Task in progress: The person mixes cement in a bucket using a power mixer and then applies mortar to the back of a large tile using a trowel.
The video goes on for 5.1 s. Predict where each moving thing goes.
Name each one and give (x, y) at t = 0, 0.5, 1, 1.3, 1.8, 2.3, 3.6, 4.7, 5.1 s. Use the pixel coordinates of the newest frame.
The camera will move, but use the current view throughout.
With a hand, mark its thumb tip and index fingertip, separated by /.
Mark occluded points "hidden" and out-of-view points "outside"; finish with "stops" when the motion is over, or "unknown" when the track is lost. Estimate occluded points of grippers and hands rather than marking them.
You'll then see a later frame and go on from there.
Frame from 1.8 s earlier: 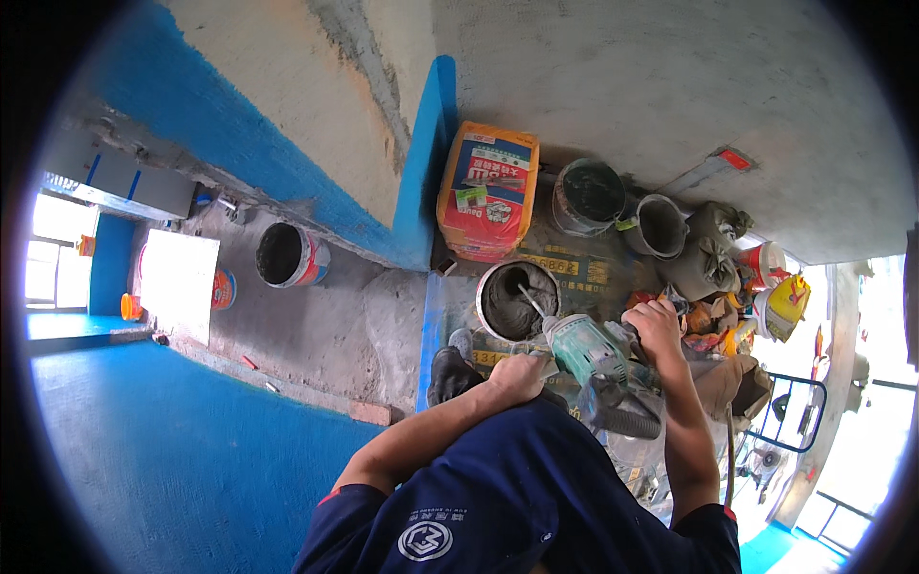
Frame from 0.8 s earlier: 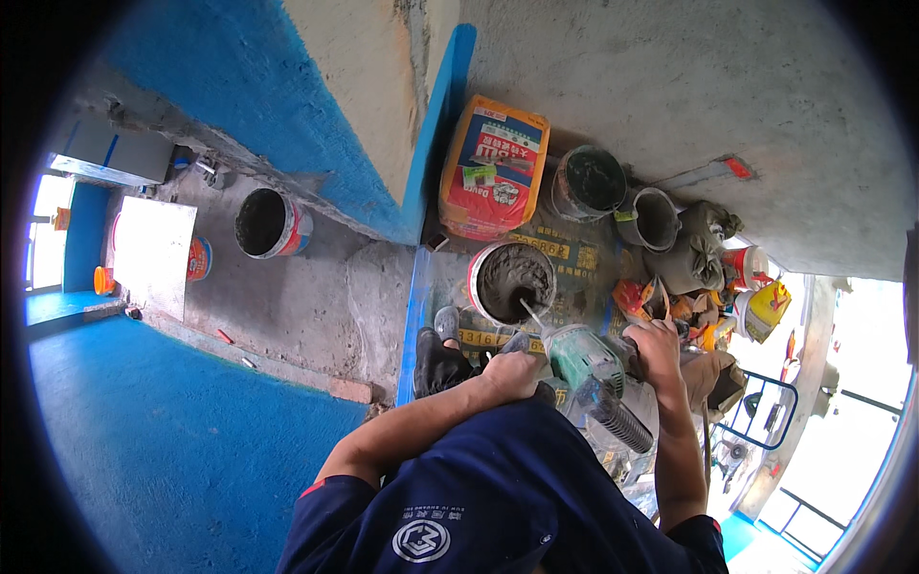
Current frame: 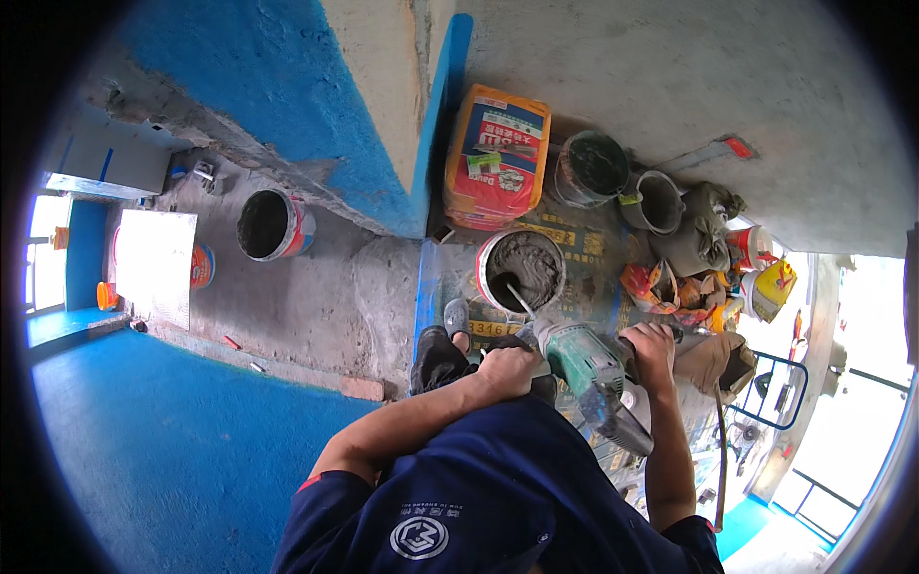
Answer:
green power mixer: (580, 357) (585, 351) (600, 334) (619, 324) (625, 329) (604, 350) (614, 350) (601, 348) (570, 348)
left hand: (529, 375)/(530, 369) (536, 372)/(539, 364) (556, 358)/(556, 349) (574, 349)/(571, 340) (581, 352)/(580, 344) (561, 370)/(564, 357) (567, 369)/(570, 360) (562, 379)/(560, 364) (537, 374)/(536, 366)
right hand: (631, 342)/(627, 339) (633, 331)/(630, 327) (648, 314)/(643, 310) (661, 306)/(657, 303) (671, 313)/(667, 310) (658, 336)/(653, 331) (667, 337)/(661, 329) (651, 324)/(647, 324) (615, 321)/(611, 322)

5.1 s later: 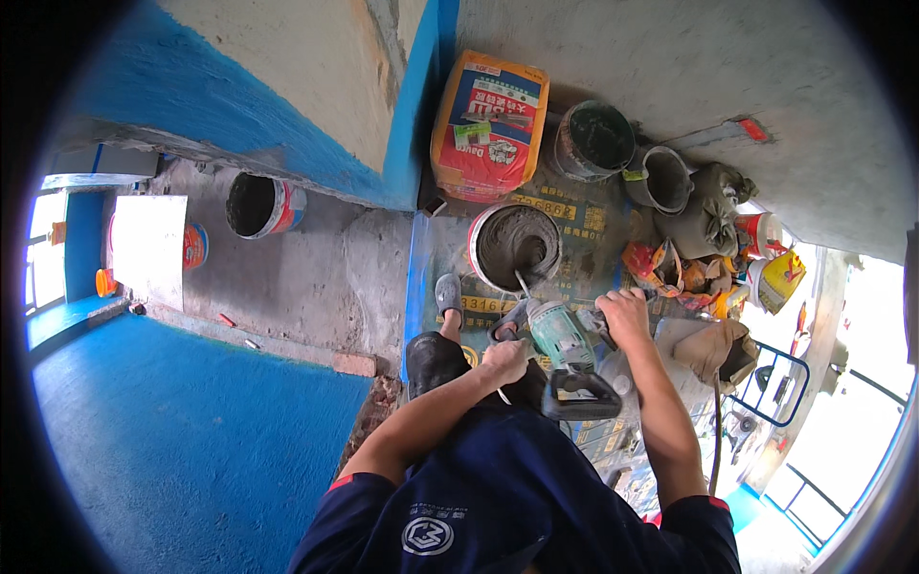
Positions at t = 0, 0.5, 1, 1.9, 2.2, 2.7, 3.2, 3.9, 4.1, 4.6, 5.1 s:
green power mixer: (559, 334) (537, 350) (524, 364) (499, 382) (496, 386) (503, 393) (508, 397) (528, 399) (529, 381) (517, 363) (502, 373)
left hand: (523, 360)/(523, 352) (504, 375)/(503, 370) (496, 381)/(487, 372) (478, 394)/(468, 380) (471, 396)/(464, 381) (478, 402)/(474, 386) (479, 402)/(486, 390) (500, 413)/(495, 401) (500, 404)/(493, 390) (498, 381)/(494, 378) (480, 381)/(475, 374)
right hand: (608, 308)/(603, 310) (588, 344)/(581, 339) (574, 362)/(567, 355) (543, 388)/(540, 380) (535, 391)/(534, 386) (541, 398)/(540, 394) (546, 402)/(546, 400) (579, 393)/(577, 389) (577, 372)/(575, 369) (561, 347)/(557, 345) (549, 371)/(546, 365)

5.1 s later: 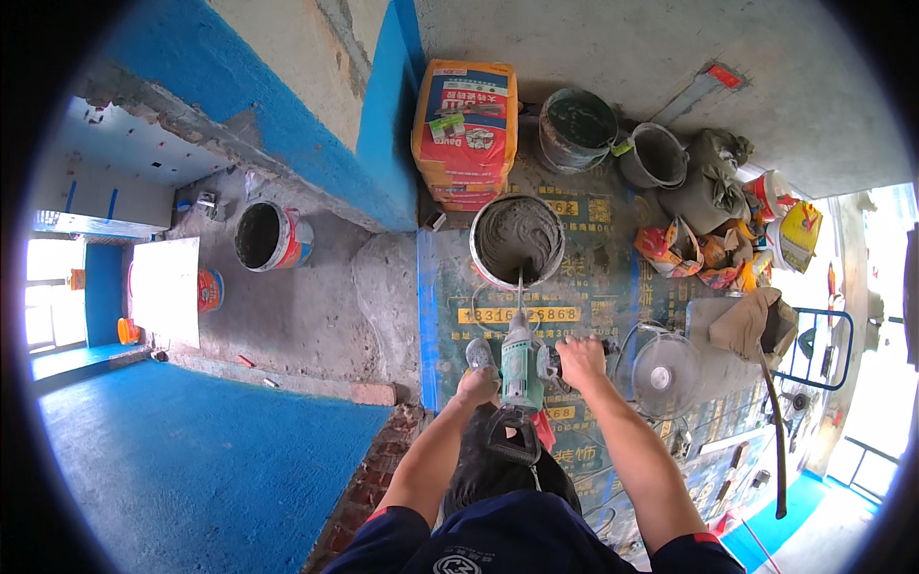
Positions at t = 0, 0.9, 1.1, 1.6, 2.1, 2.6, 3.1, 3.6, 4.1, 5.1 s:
green power mixer: (520, 369) (527, 391) (535, 390) (532, 386) (560, 368) (591, 335) (631, 279) (656, 244) (660, 235) (629, 275)
left hand: (498, 383)/(494, 378) (505, 409)/(496, 396) (508, 407)/(501, 395) (502, 400)/(493, 388) (528, 393)/(515, 373) (559, 353)/(543, 339) (617, 300)/(595, 296) (650, 264)/(629, 266) (655, 258)/(637, 258) (607, 309)/(592, 299)
right hand: (570, 357)/(567, 351) (573, 386)/(570, 381) (578, 385)/(575, 381) (589, 377)/(584, 373) (615, 363)/(613, 356) (640, 341)/(638, 326) (668, 270)/(665, 265) (683, 230)/(680, 226) (691, 221)/(684, 218) (679, 251)/(672, 249)

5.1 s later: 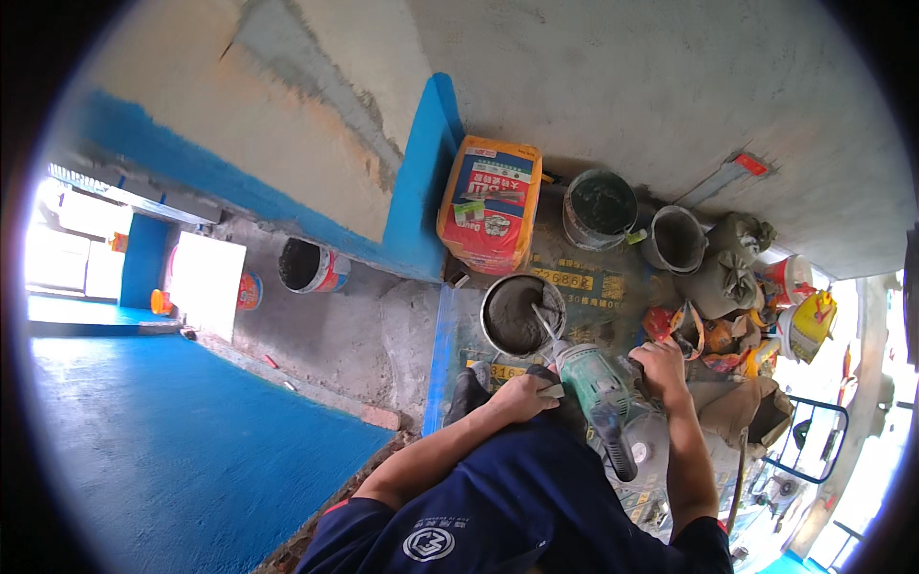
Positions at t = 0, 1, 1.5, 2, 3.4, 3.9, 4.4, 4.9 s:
green power mixer: (589, 379) (542, 410) (541, 418) (536, 421) (563, 417) (609, 389) (596, 370) (558, 371)
left hand: (559, 406)/(552, 394) (530, 444)/(523, 434) (522, 447)/(521, 432) (517, 451)/(513, 436) (528, 436)/(521, 425) (579, 408)/(570, 398) (573, 397)/(561, 388) (543, 394)/(528, 392)
right hand: (643, 362)/(636, 359) (589, 388)/(583, 388) (593, 401)/(584, 397) (588, 400)/(579, 399) (613, 411)/(609, 406) (648, 385)/(643, 377) (634, 350)/(630, 348) (596, 338)/(593, 339)

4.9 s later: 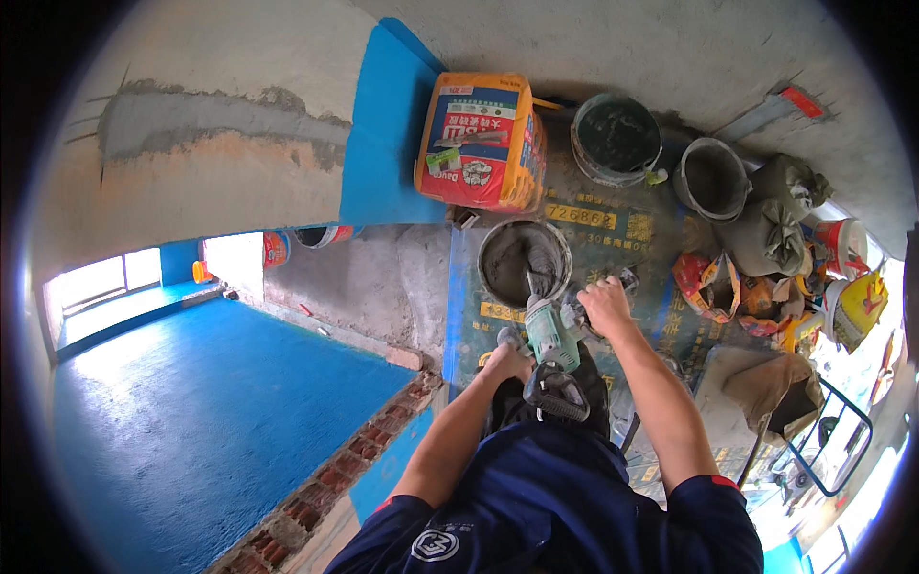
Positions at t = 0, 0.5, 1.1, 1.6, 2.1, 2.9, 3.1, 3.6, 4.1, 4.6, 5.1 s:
green power mixer: (549, 334) (547, 364) (534, 359) (541, 333) (549, 339) (552, 343) (559, 355) (542, 429) (533, 458) (517, 495) (524, 510)
left hand: (533, 357)/(520, 351) (525, 387)/(520, 369) (510, 388)/(502, 374) (533, 365)/(524, 360) (546, 371)/(539, 372) (537, 377)/(525, 372) (536, 393)/(525, 381) (483, 417)/(486, 406) (491, 399)/(478, 414) (540, 468)/(518, 478) (541, 506)/(523, 513)
right hand: (592, 302)/(589, 303) (598, 340)/(595, 343) (591, 337)/(585, 339) (572, 293)/(572, 296) (561, 287)/(562, 291) (606, 300)/(591, 298) (626, 319)/(607, 311) (609, 441)/(609, 424) (559, 475)/(570, 462) (530, 500)/(538, 491) (536, 498)/(535, 487)

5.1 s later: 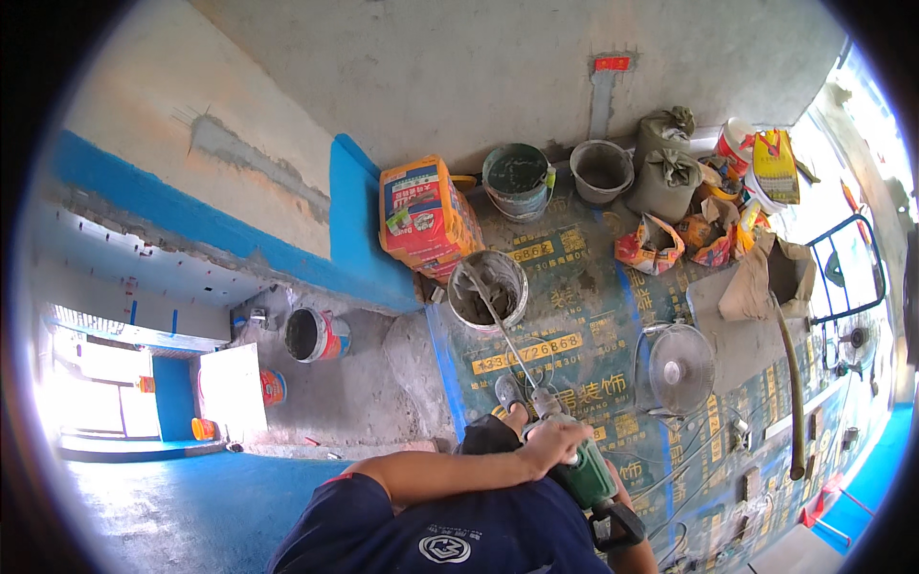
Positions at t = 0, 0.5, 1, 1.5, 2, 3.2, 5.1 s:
green power mixer: (582, 468) (573, 459) (567, 459) (571, 461) (575, 467) (568, 230) (495, 92)
left hand: (586, 425)/(573, 445) (577, 422)/(561, 441) (568, 416)/(556, 430) (570, 423)/(557, 435) (580, 426)/(570, 441) (528, 161)/(523, 172) (481, 364)/(487, 370)
right hand: (592, 465)/(585, 457) (585, 451)/(578, 444) (574, 458)/(571, 449) (575, 459)/(571, 447) (586, 468)/(582, 453) (591, 273)/(592, 265) (552, 178)/(558, 172)

